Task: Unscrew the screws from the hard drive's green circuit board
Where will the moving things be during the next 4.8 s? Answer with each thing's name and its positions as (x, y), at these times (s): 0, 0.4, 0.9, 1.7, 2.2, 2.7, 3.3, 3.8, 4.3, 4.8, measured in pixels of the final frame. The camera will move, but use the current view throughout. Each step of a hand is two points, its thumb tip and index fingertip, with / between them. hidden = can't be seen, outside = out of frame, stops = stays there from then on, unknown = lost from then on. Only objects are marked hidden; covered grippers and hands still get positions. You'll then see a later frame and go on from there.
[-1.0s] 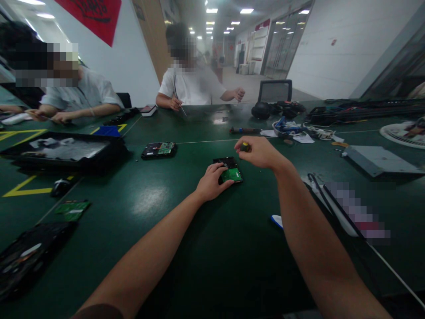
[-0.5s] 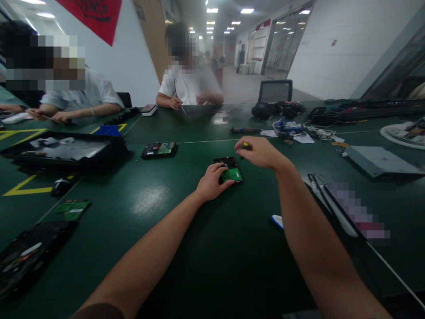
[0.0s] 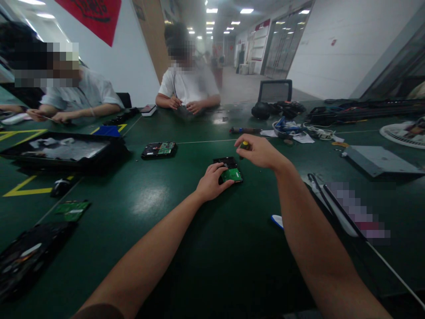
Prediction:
right hand: (239, 150)/(236, 148) (241, 141)/(237, 148) stops

